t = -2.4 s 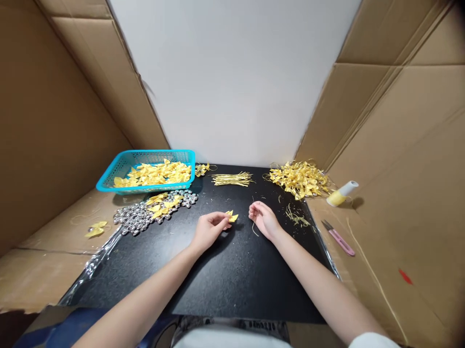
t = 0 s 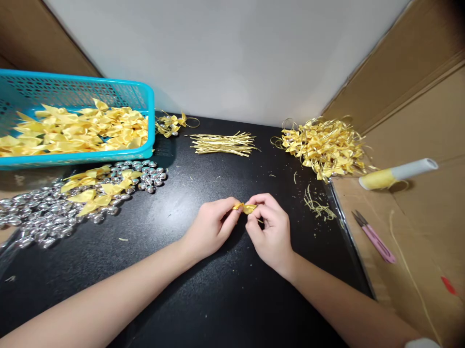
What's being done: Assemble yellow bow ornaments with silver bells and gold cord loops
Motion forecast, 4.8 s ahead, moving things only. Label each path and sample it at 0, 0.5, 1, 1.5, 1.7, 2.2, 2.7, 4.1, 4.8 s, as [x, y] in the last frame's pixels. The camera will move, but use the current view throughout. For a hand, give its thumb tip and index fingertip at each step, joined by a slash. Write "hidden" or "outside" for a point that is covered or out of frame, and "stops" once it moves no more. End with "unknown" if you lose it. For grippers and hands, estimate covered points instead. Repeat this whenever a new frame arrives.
yellow ribbon bow: [244, 207] [243, 209] [246, 210] [245, 214] [244, 215] [246, 221] [241, 209] [249, 213] [249, 216]
thin gold cord: hidden hidden hidden hidden hidden hidden [242, 228] [254, 205] [265, 202]
left hand: [241, 209]/[240, 221] [242, 212]/[247, 219] [240, 218]/[254, 212] [240, 216]/[247, 202] [239, 220]/[246, 205] [242, 229]/[246, 212] [244, 219]/[247, 203] [248, 220]/[254, 210] [241, 221]/[258, 214]
right hand: [251, 216]/[253, 229] [252, 215]/[253, 231] [251, 213]/[247, 222] [251, 213]/[245, 220] [251, 213]/[244, 220] [250, 215]/[243, 222] [249, 213]/[242, 209] [257, 198]/[258, 203] [286, 179]/[287, 178]

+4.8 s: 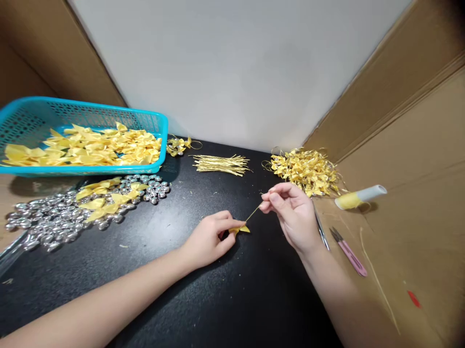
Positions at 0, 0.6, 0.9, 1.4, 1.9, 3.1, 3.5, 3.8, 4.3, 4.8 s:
yellow ribbon bow: [240, 229] [238, 232] [227, 210] [227, 210] [227, 210] hidden [239, 223] [237, 223] [237, 221] [242, 225]
thin gold cord: [254, 213] [249, 218] [243, 218] [236, 224] [234, 221] hidden [240, 212] [243, 216] [253, 216] [258, 209]
small silver bell: hidden hidden hidden [189, 194] [230, 214] hidden [236, 221] [237, 221] stops
left hand: [234, 233]/[248, 227] [237, 231]/[242, 227] [178, 195]/[179, 194] [191, 199]/[190, 207] [234, 207]/[233, 208] [237, 221]/[235, 223] [235, 199]/[234, 203] [244, 200]/[243, 202] [239, 228]/[238, 222] [237, 230]/[235, 231]
right hand: [269, 195]/[271, 194] [258, 201]/[260, 199] [253, 212]/[254, 208] [234, 224]/[236, 222] [232, 224]/[235, 222] [229, 230]/[234, 221] [231, 223]/[233, 221] [236, 222]/[238, 209] [254, 206]/[252, 203] [270, 192]/[266, 190]

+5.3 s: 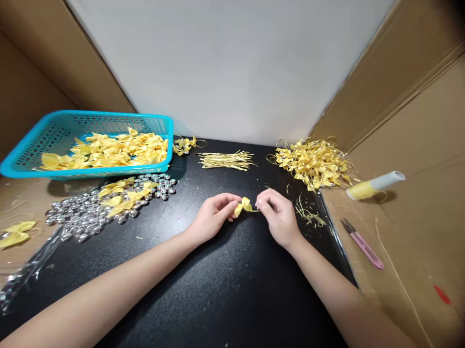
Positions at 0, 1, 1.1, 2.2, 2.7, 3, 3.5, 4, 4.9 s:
yellow ribbon bow: [243, 206] [243, 208] [244, 209] [242, 215] [241, 217] [241, 217] [241, 214] [240, 223] [238, 217]
thin gold cord: [255, 211] [244, 221] [245, 219] hidden hidden hidden hidden hidden [237, 225]
left hand: [241, 203]/[244, 203] [244, 209]/[241, 212] [243, 208]/[243, 209] [239, 210]/[239, 212] [239, 214]/[237, 217] [239, 212]/[236, 215] [239, 211]/[236, 214] [237, 224]/[232, 229] [241, 217]/[233, 214]
right hand: [259, 200]/[258, 211] [248, 211]/[253, 226] [247, 212]/[253, 227] [245, 220]/[245, 227] [244, 222]/[245, 231] [245, 221]/[247, 230] [247, 213]/[246, 222] stops

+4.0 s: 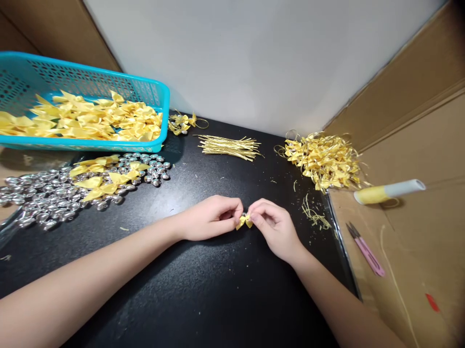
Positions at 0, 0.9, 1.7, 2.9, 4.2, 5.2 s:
yellow ribbon bow: [244, 221] [244, 216] [249, 209] [250, 209] stops
left hand: [241, 222]/[235, 226] [249, 217]/[238, 211] [247, 210]/[241, 213] [243, 215]/[241, 219] [240, 218]/[243, 222] [243, 214]/[246, 220]
right hand: [250, 213]/[251, 226] [252, 211]/[252, 224] [250, 215]/[255, 233] [249, 216]/[253, 231] [250, 212]/[247, 218] [249, 210]/[248, 216]

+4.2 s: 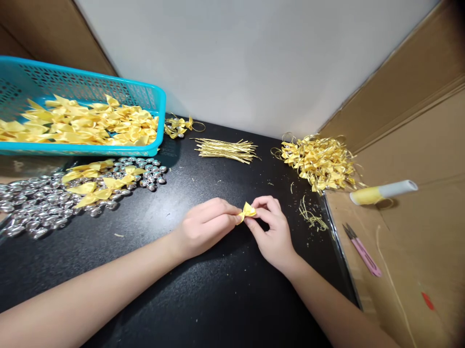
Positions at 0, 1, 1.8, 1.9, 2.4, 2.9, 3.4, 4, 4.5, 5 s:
yellow ribbon bow: [247, 212] [250, 214] [245, 215] [243, 217] [249, 214] [248, 213] [248, 209] [243, 227] [243, 227] [246, 229]
thin gold cord: hidden hidden hidden hidden [261, 206] [258, 203] [273, 195] [266, 201] [263, 204] [263, 205]
small silver bell: hidden hidden hidden hidden hidden hidden [246, 214] [236, 226] [238, 228] [240, 230]
left hand: [237, 221]/[240, 226] [240, 217]/[243, 224] [241, 215]/[242, 223] [241, 215]/[242, 222] [242, 217]/[242, 225] [241, 215]/[247, 216] [242, 212]/[243, 214] [246, 216]/[244, 223] [248, 223]/[254, 222] [248, 224]/[254, 226]
right hand: [247, 216]/[244, 221] [246, 214]/[246, 219] [246, 212]/[242, 207] [245, 213]/[242, 214] [267, 196]/[266, 197] [275, 192]/[275, 185] [301, 175]/[303, 175] [282, 183]/[287, 181] [280, 185]/[282, 183] [278, 185]/[281, 184]

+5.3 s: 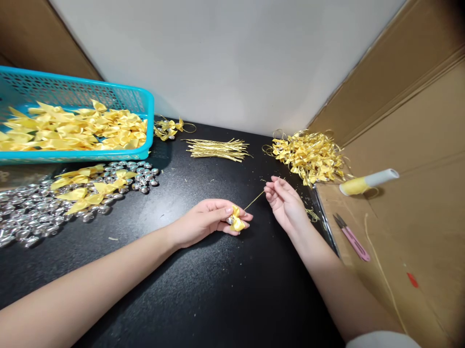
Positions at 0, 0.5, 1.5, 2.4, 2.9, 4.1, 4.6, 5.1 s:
yellow ribbon bow: [237, 219] [237, 209] [238, 210] [244, 246] [252, 235] [245, 242] [238, 242] [238, 242]
thin gold cord: [254, 200] [249, 201] [259, 199] [255, 221] [259, 215] [248, 217] [235, 210] [236, 203]
small silver bell: [230, 220] [232, 212] [231, 213] hidden hidden hidden [239, 248] [239, 248]
left hand: [239, 209]/[245, 216] [238, 203]/[242, 209] [236, 204]/[235, 212] [247, 246]/[249, 248] [241, 243]/[254, 244] [251, 275]/[248, 244] [229, 203]/[224, 203] [214, 154]/[216, 144]
right hand: [273, 180]/[274, 179] [273, 204]/[268, 205] [285, 176]/[287, 178] [270, 185]/[273, 187] [276, 184]/[281, 181] [252, 178]/[256, 182] [231, 185]/[232, 186] [248, 176]/[243, 173]

